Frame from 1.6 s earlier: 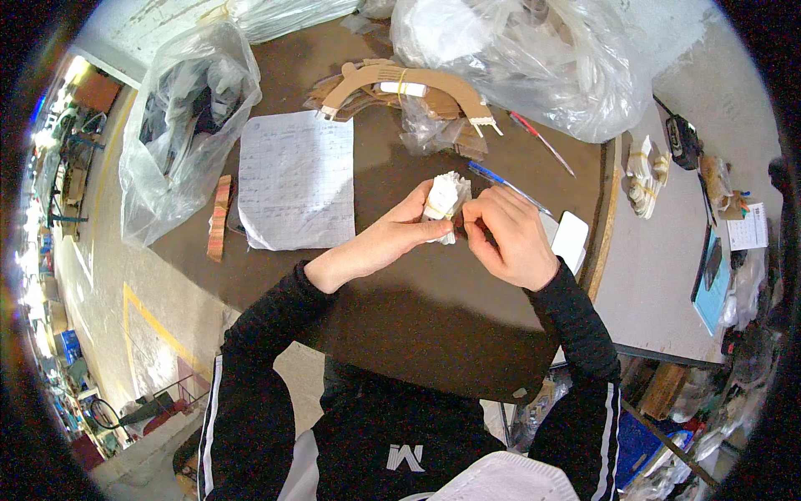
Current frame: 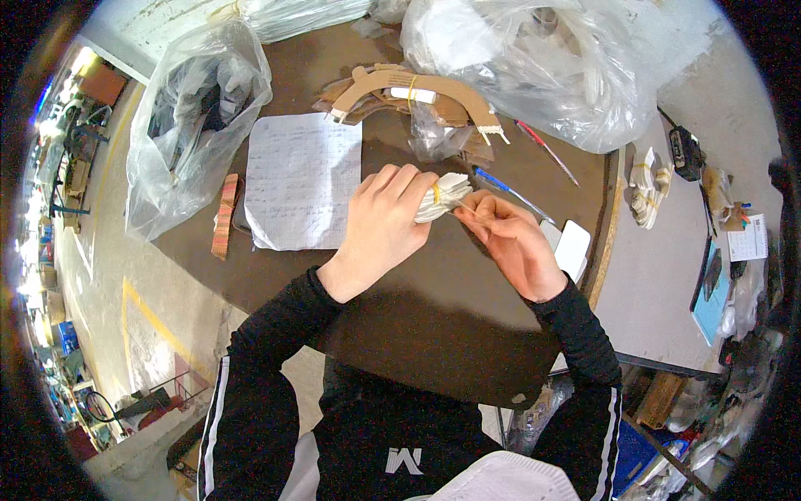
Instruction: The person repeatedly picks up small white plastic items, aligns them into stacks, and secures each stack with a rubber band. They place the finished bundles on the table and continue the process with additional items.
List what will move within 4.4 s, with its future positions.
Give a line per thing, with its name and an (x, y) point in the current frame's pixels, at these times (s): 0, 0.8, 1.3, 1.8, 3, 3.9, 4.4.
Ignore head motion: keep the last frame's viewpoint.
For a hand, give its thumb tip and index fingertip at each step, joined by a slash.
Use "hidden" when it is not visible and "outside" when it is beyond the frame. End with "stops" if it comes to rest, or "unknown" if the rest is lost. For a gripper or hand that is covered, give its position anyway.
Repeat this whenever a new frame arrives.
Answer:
stack of white tabs with blue marking: (441, 200) (442, 205) (425, 186) (441, 209) (432, 194) (439, 198) (460, 209)
white tab bundle with yellow rubber band: (449, 188) (457, 199) (444, 184) (460, 198) (460, 207) (524, 161) (523, 164)
left hand: (425, 211)/(432, 185) (453, 236)/(452, 210) (443, 205)/(453, 193) (459, 231)/(460, 214) (451, 213)/(462, 194) (440, 217)/(437, 198) (446, 230)/(448, 195)
right hand: (490, 218)/(489, 229) (452, 254)/(458, 249) (487, 209)/(490, 203) (463, 230)/(464, 220) (491, 205)/(489, 205) (518, 180)/(530, 149) (469, 224)/(466, 190)

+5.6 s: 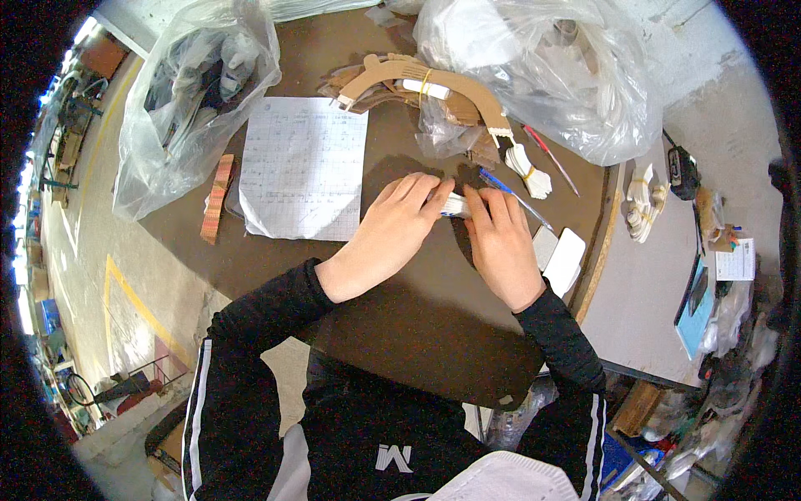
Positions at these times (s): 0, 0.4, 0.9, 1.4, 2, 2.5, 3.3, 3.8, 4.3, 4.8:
stack of white tabs with blue marking: (454, 205) (469, 191) (442, 202) (450, 216) (451, 214) (452, 215) (455, 218) stops
left hand: (433, 213)/(447, 186) (457, 215)/(456, 191) (449, 212)/(457, 191) (456, 222)/(468, 206) (462, 239)/(465, 214) stops
right hand: (473, 224)/(471, 194) (476, 222)/(483, 193) (466, 229)/(469, 203) (466, 227)/(467, 209) (465, 229)/(475, 210) (470, 229)/(478, 207) (479, 225)/(476, 213) (481, 221)/(477, 208) stops

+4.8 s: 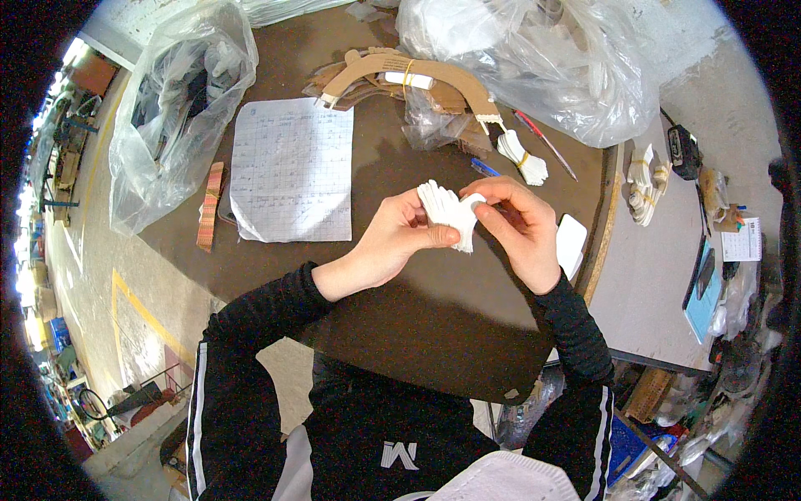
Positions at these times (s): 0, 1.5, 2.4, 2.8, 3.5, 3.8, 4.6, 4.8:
stack of white tabs with blue marking: (451, 214) (452, 217) (455, 221) (456, 226) (458, 231) stops
left hand: (455, 235)/(458, 212) (460, 236)/(454, 207) (460, 239)/(457, 220) (458, 245)/(458, 228) (463, 252)/(464, 231) (461, 250)/(465, 222) (448, 225)/(461, 210) (449, 225)/(465, 213)

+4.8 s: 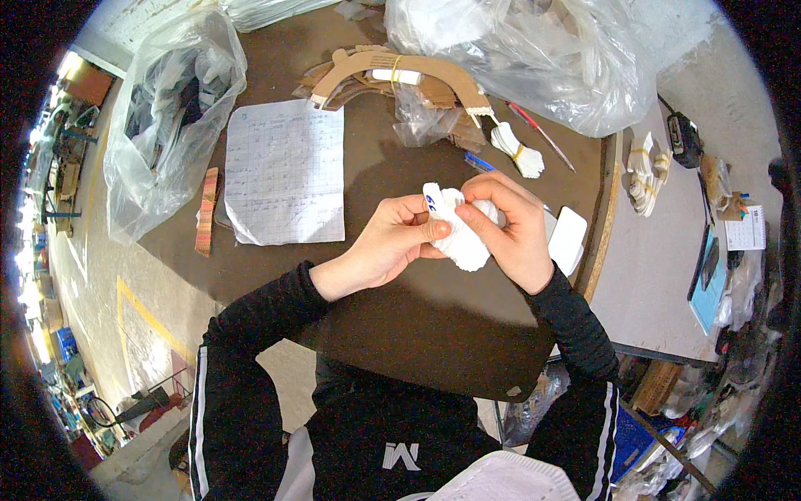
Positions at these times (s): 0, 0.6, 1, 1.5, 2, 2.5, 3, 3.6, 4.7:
stack of white tabs with blue marking: (458, 229) (463, 230) (463, 232) (460, 231) (464, 237) (445, 214) (438, 236) (433, 217) (409, 187)
white tab bundle with yellow rubber band: (517, 150) (517, 150) (517, 150) (517, 150) (517, 150) (517, 150) (517, 150) (517, 150) (446, 201)
left hand: (443, 222)/(460, 209) (443, 221)/(464, 212) (441, 217)/(466, 212) (447, 220)/(462, 205) (480, 265)/(475, 213) (457, 224)/(470, 213) (443, 218)/(464, 223) (446, 212)/(463, 204) (438, 193)/(443, 190)
right hand: (464, 206)/(468, 199) (479, 205)/(459, 183) (479, 203)/(461, 183) (462, 204)/(464, 190) (459, 214)/(457, 195) (437, 262)/(442, 171) (431, 276)/(419, 199) (463, 227)/(466, 164) (468, 218)/(462, 204)

